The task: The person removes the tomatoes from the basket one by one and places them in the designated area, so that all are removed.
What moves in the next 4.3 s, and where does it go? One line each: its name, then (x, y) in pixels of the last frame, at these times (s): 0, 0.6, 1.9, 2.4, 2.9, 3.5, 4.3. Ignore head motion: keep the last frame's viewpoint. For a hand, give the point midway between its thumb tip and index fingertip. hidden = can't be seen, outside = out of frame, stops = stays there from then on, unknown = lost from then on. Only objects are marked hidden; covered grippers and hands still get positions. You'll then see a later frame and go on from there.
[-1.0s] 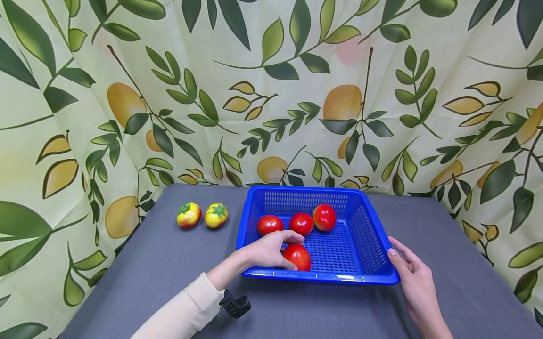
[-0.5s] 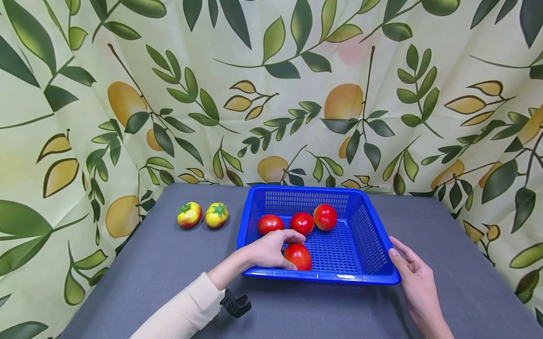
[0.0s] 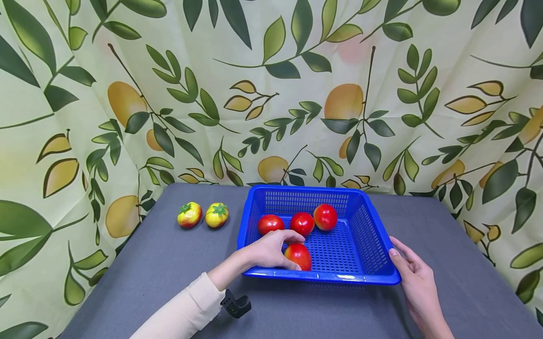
red and yellow tomato: (298, 258) (299, 258) (301, 257) (301, 256) (303, 256) (302, 254) (285, 231)
left hand: (306, 257) (306, 258) (308, 258) (308, 257) (310, 254) (309, 251) (289, 225)

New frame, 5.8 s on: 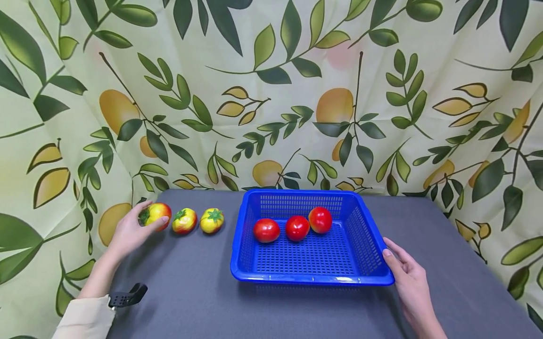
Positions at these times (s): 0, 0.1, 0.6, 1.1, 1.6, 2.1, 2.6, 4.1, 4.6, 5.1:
red and yellow tomato: (156, 217) (157, 217) (161, 220) (165, 223) stops
left hand: (157, 210) (155, 211) (155, 215) (161, 218) (164, 220) (162, 220) (161, 219) (160, 219) stops

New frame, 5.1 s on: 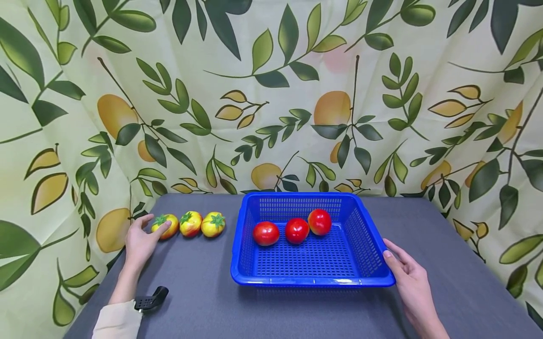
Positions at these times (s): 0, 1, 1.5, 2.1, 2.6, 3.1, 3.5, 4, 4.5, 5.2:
red and yellow tomato: (320, 222) (320, 222) (320, 222) (320, 222) (322, 225) (329, 229) (333, 232) stops
left hand: (158, 220) (288, 193) (331, 200) (331, 208) (331, 218) (331, 221) (334, 226) (339, 233) stops

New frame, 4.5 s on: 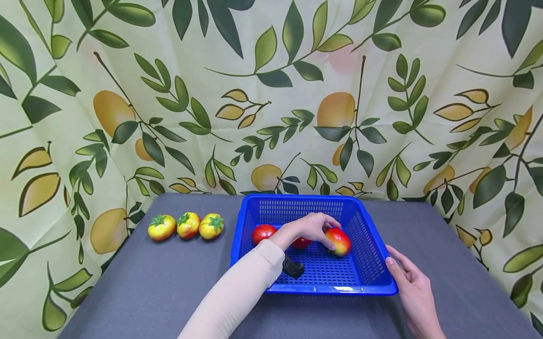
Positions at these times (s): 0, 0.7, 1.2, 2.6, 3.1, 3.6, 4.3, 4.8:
red and yellow tomato: (338, 242) (338, 239) (338, 236) (339, 235) (340, 234) (341, 229) (329, 216) (287, 213)
left hand: (343, 241) (344, 237) (344, 235) (346, 233) (348, 232) (349, 226) (336, 213) (290, 210)

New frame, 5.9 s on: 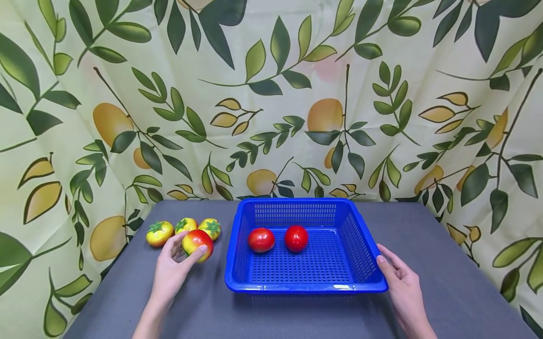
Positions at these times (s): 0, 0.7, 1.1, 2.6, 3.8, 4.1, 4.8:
red and yellow tomato: (198, 246) (190, 255) stops
left hand: (197, 241) (191, 248) (194, 253) (193, 257) stops

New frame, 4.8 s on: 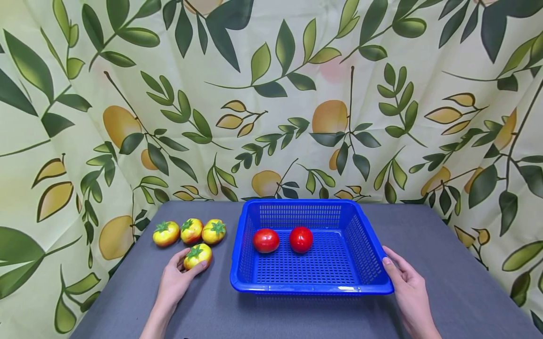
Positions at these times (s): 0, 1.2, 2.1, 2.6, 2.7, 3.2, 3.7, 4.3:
left hand: (197, 257) (193, 251) (199, 239) (241, 226) (252, 229) (295, 220) (316, 214) (319, 217)

